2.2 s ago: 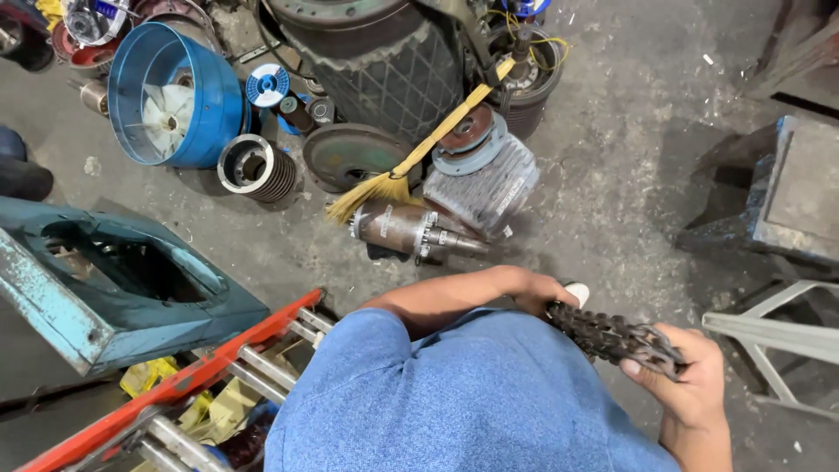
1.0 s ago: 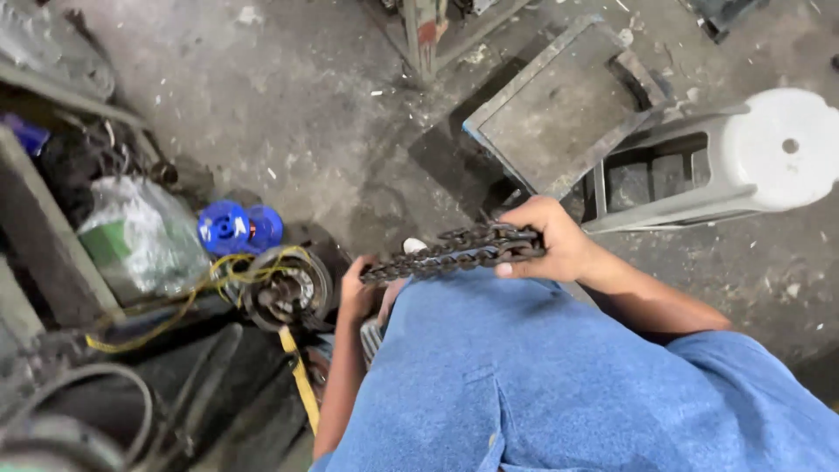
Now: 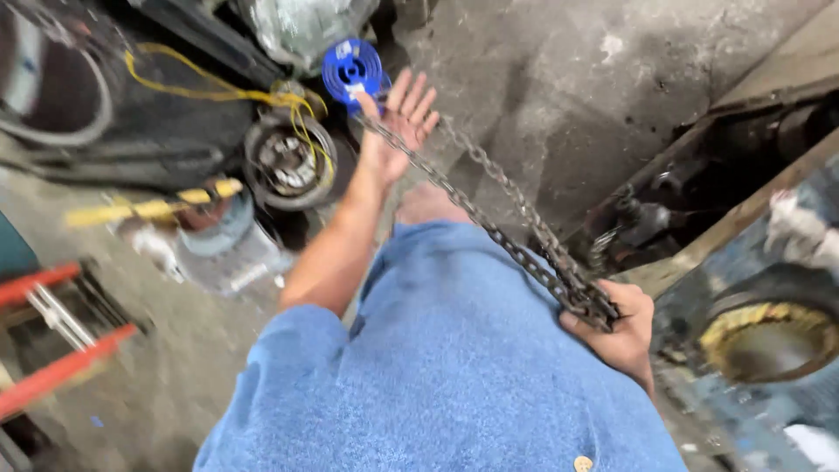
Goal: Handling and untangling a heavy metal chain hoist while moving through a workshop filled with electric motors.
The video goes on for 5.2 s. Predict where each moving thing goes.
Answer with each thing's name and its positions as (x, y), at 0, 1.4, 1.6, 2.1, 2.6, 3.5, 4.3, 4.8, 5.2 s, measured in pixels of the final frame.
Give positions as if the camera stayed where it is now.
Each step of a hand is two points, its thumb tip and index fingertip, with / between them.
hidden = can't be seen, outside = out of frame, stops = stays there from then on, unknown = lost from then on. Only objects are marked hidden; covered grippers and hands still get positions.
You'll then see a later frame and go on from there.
dark metal chain with hooks: (524, 249) outside outside outside outside outside outside outside outside
left hand: (363, 94)/(411, 73) outside outside outside outside outside outside outside outside
right hand: (558, 316)/(587, 321) outside outside outside outside outside outside outside outside

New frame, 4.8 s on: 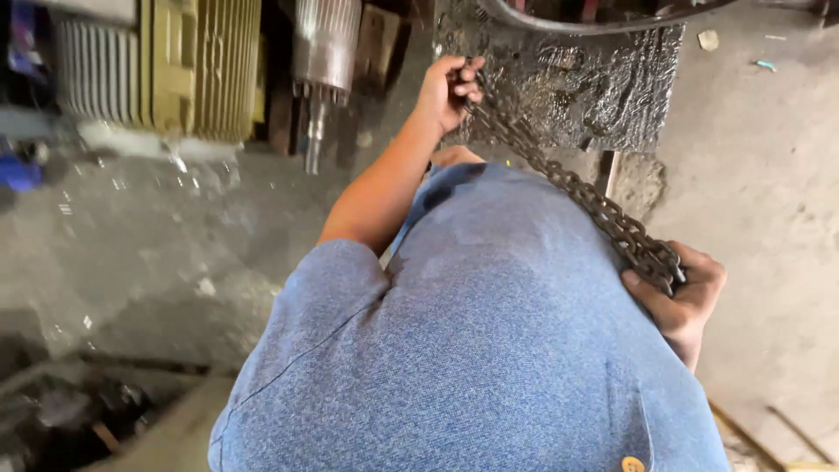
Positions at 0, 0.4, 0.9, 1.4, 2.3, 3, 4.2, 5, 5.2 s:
dark metal chain with hooks: (577, 191) (589, 216) (567, 221) (560, 210) (549, 193) (543, 184) (458, 263) (393, 430) outside
left hand: (463, 60)/(483, 61) (417, 145)/(424, 162) (396, 159)/(406, 164) (408, 167)/(418, 176) (424, 175)/(418, 169) (400, 138)/(401, 148) (340, 323)/(347, 306) outside/(403, 471) outside
right hand: (626, 279)/(674, 254) (675, 285)/(697, 288) (666, 286)/(675, 284) (624, 277)/(643, 273) (610, 267)/(634, 264) (630, 248)/(640, 245) (548, 237)/(538, 217) (405, 406)/(392, 390) outside/(375, 464)

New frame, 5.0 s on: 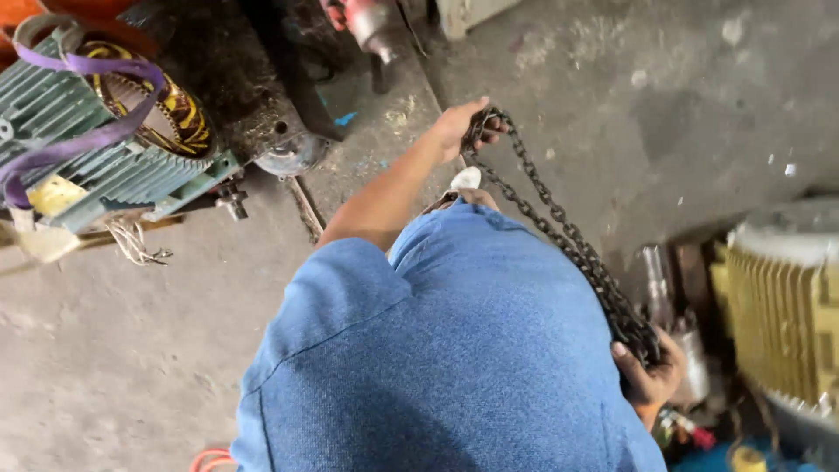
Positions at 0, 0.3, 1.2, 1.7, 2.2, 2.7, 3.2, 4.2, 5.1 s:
dark metal chain with hooks: (577, 252) (559, 198) (695, 216) (817, 163) outside outside outside outside hidden
left hand: (488, 101)/(497, 127) (466, 84)/(473, 100) (540, 144)/(539, 144) (641, 80)/(628, 86) outside outside outside outside outside
right hand: (614, 350)/(628, 348) (608, 279)/(628, 288) (809, 282)/(817, 283) outside outside outside outside unknown

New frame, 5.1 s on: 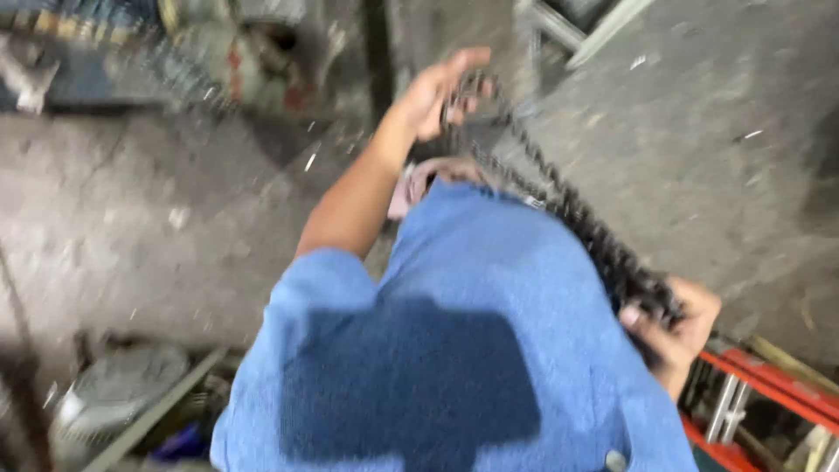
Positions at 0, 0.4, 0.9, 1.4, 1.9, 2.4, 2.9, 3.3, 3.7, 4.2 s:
dark metal chain with hooks: (577, 223) (753, 211) outside outside outside hidden hidden hidden hidden hidden
left hand: (465, 61)/(488, 59) (657, 39)/(657, 44) outside outside outside outside outside unknown
right hand: (622, 312)/(636, 307) (815, 308)/(821, 300) outside outside outside unknown

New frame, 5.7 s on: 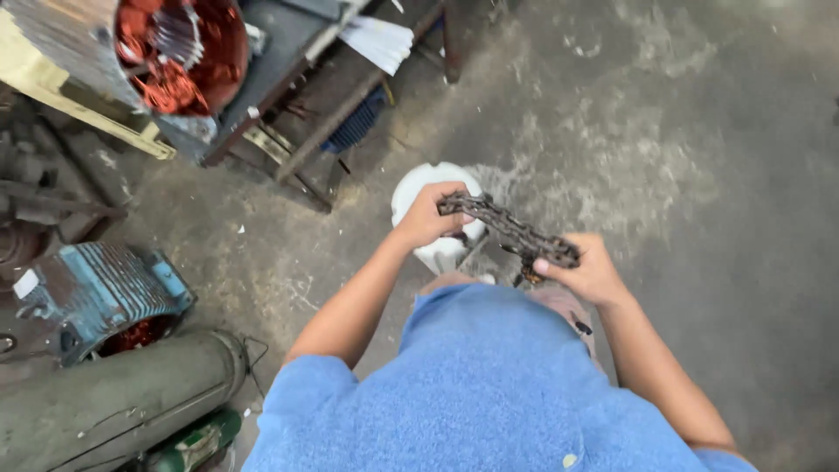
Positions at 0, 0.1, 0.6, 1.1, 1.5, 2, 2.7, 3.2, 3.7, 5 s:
dark metal chain with hooks: (509, 229) (514, 192) (639, 15) outside outside outside outside outside (691, 54) outside
left hand: (475, 217)/(466, 213) (488, 183)/(481, 181) (613, 22)/(600, 21) outside outside outside outside (663, 5)/outside (616, 214)/(609, 217) outside
right hand: (534, 262)/(555, 269) (541, 227)/(559, 232) (671, 34)/(694, 34) outside outside outside outside outside (739, 4)/(708, 37) outside

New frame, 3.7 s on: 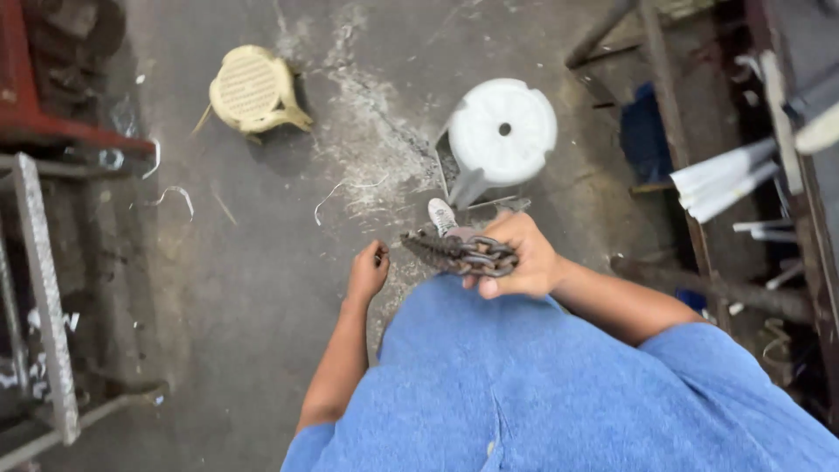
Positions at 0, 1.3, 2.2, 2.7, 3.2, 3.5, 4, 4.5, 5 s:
dark metal chain with hooks: (459, 254) outside outside outside outside outside outside outside outside
left hand: (386, 263)/(387, 258) outside outside outside outside outside outside outside outside
right hand: (475, 301)/(467, 288) outside outside outside outside outside outside outside outside

